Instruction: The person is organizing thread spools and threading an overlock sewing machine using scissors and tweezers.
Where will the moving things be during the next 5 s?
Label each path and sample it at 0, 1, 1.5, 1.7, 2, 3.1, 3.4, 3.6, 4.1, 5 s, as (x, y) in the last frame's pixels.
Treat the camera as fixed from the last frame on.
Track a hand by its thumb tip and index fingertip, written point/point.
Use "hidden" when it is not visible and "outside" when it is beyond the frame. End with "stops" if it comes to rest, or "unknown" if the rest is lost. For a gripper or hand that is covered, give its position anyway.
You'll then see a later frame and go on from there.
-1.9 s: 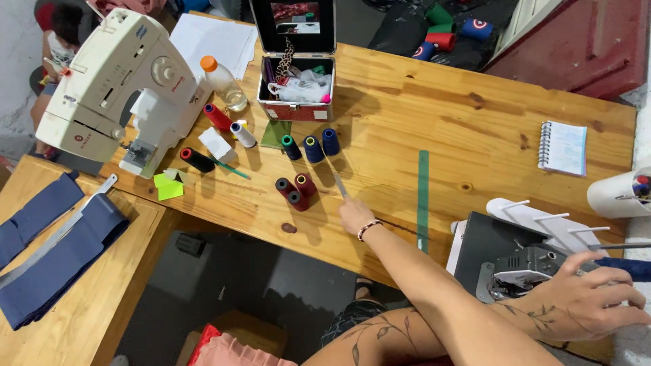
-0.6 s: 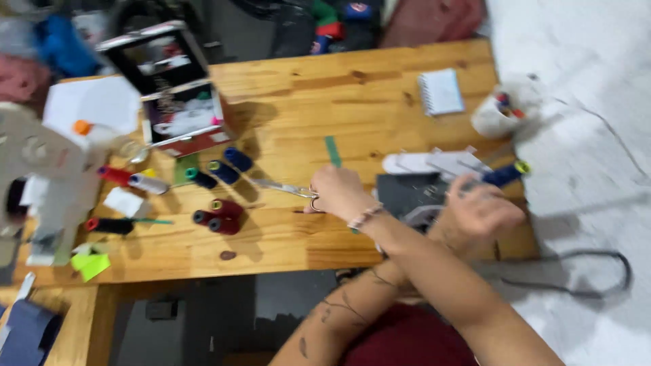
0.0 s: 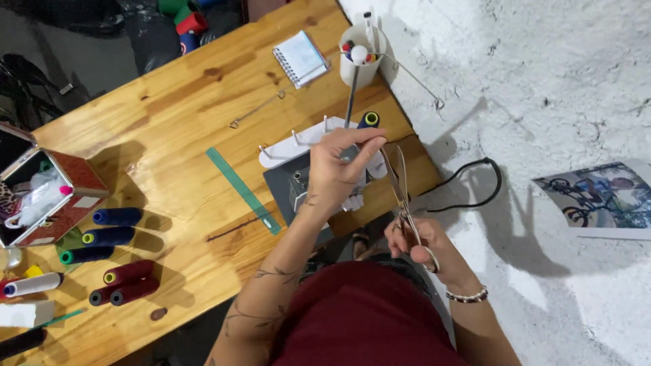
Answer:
metal scissors: (404, 206) (406, 205) (393, 193) (390, 191) (406, 182) (432, 176) (466, 206) (468, 224) (454, 237) (240, 235)
left hand: (382, 138)/(383, 129) (396, 137)/(392, 118) (387, 141)/(374, 115) (390, 141)/(374, 114) (392, 139)/(378, 115) (374, 143)/(376, 121) (320, 167)/(325, 153) (293, 181)/(294, 171) (213, 221)/(211, 217) (119, 219)/(83, 207)
right hand: (414, 257)/(403, 251) (414, 241)/(422, 240) (394, 230)/(408, 228) (390, 223)/(407, 226) (398, 211)/(410, 224) (424, 187)/(440, 201) (452, 219)/(461, 240) (450, 233)/(460, 254) (421, 238)/(426, 259) (239, 256)/(242, 255)

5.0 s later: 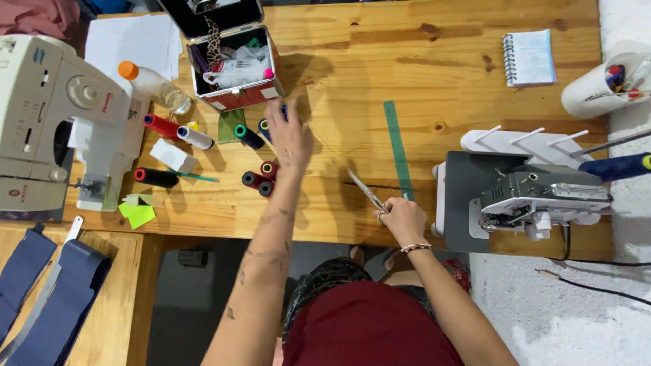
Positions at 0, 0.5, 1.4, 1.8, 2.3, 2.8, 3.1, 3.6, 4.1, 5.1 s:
metal scissors: (370, 195) (373, 195) (359, 182) (366, 186) (388, 206) stops
blue thread cone with yellow core: (267, 128) (267, 128) (267, 128) (277, 132) (358, 127) (431, 146) (433, 142) (453, 154) (482, 164) (509, 173)
navy thread cone with dark core: (284, 112) (303, 123) (316, 169) stops
left hand: (303, 124)/(295, 98) (307, 127)/(296, 110) (325, 174)/(314, 156) (289, 133)/(274, 111) (368, 133)/(356, 97) (453, 117)/(469, 106) (469, 114)/(485, 108) (466, 127)/(468, 109) (486, 154)/(475, 125) (489, 155)/(490, 164)
right hand: (381, 216)/(381, 216) (385, 217)/(388, 211) (344, 203)/(346, 182) (361, 204)/(361, 192) (403, 176)/(410, 161) (489, 197)/(472, 207) (545, 200)/(518, 219) (531, 188)/(510, 167) (529, 184)/(496, 167) (555, 194)/(511, 169)

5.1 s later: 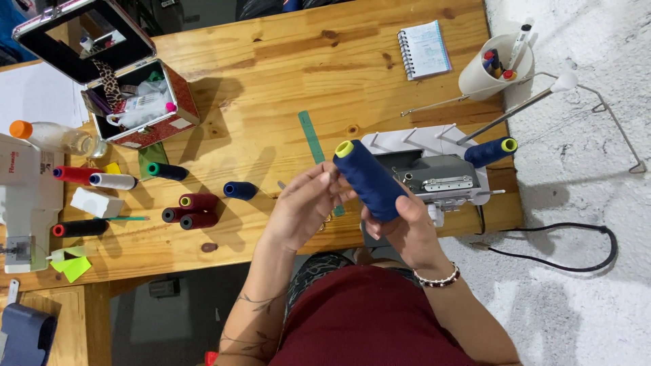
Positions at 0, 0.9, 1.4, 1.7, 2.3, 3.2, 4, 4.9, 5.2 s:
blue thread cone with yellow core: (370, 181) (370, 175) (384, 93) (452, 98) (469, 120) (455, 129) stops
left hand: (328, 177)/(335, 183) (327, 158)/(334, 163) (374, 53)/(383, 50) (453, 59)/(455, 71) (490, 95)/(485, 101) (480, 31)/(470, 48) (533, 43)/(536, 43) (514, 60)/(514, 62) (523, 64)/(526, 67)
right hand: (398, 199)/(369, 178) (378, 202)/(394, 164) (381, 199)/(378, 180) (388, 226)/(384, 219) (404, 235)/(399, 229) (487, 204)/(486, 205) (537, 55)/(538, 57) (551, 109)/(546, 112) (558, 141)/(556, 141)

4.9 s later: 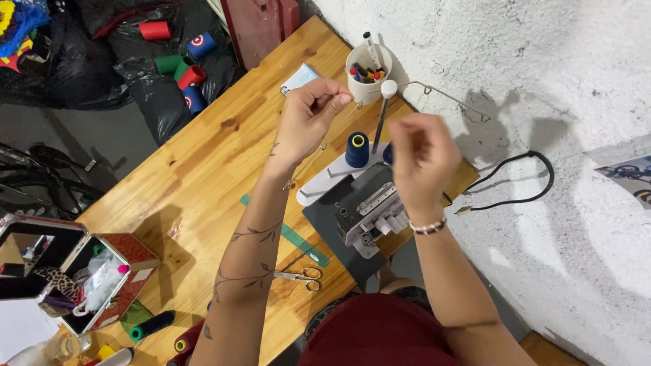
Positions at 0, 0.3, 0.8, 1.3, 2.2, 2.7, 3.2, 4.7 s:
left hand: (348, 96)/(350, 97) (355, 97)/(359, 97) (360, 103)/(364, 99) (359, 96)/(362, 80) (408, 168)/(418, 165) (397, 182)/(414, 180) (415, 193)/(429, 188) (402, 205)/(398, 211)
right hand: (396, 119)/(395, 122) (418, 139)/(417, 139) (366, 110)/(374, 108) (386, 120)/(386, 122) (433, 155)/(431, 157) (408, 204)/(409, 204) (421, 211)/(423, 214) (438, 156)/(435, 162)

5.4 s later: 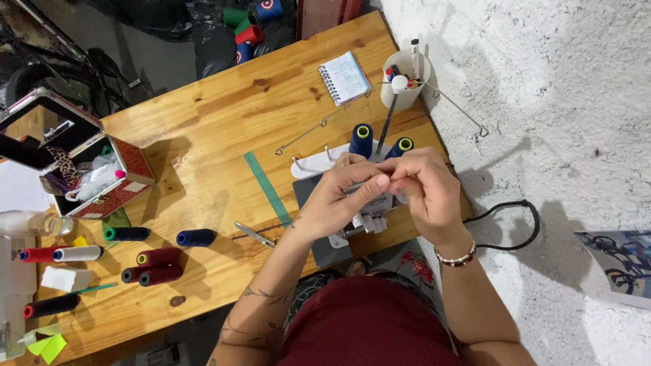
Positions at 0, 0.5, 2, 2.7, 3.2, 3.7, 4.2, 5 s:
metal scissors: (260, 238) (260, 238) (260, 238) (260, 238) (260, 238) (260, 238) (243, 230) (310, 259)
left hand: (384, 179)/(391, 189) (382, 177)/(382, 170) (371, 172)/(372, 167) (365, 174)/(364, 170) (381, 193)/(384, 172) (354, 174)/(355, 173) (346, 177)/(350, 176) (337, 178)/(340, 175)
right hand: (393, 175)/(393, 182) (397, 161)/(393, 174) (399, 158)/(398, 162) (432, 153)/(431, 156) (405, 167)/(404, 170) (383, 168)/(395, 170) (272, 258)/(285, 260) (318, 291)/(329, 285)

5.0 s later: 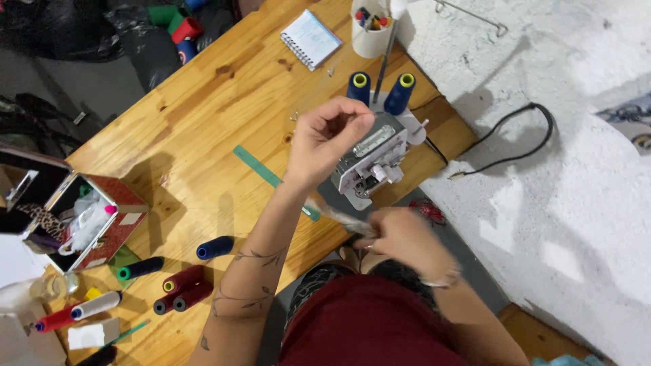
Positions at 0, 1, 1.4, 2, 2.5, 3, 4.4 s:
metal scissors: (351, 223) (470, 153) (511, 138) (536, 134) (489, 108) (439, 97) (462, 109)
left hand: (372, 120)/(374, 116) (440, 109)/(436, 103) (457, 106)/(451, 100) (474, 107)/(467, 101) (439, 106)/(434, 103) (420, 108)/(415, 106) (393, 136)/(394, 117)
right hand: (366, 251)/(374, 243) (426, 212)/(427, 201) (443, 209)/(452, 206) (434, 198)/(449, 207) (460, 146)/(460, 145) (431, 125)/(432, 116) (409, 187)/(415, 188)

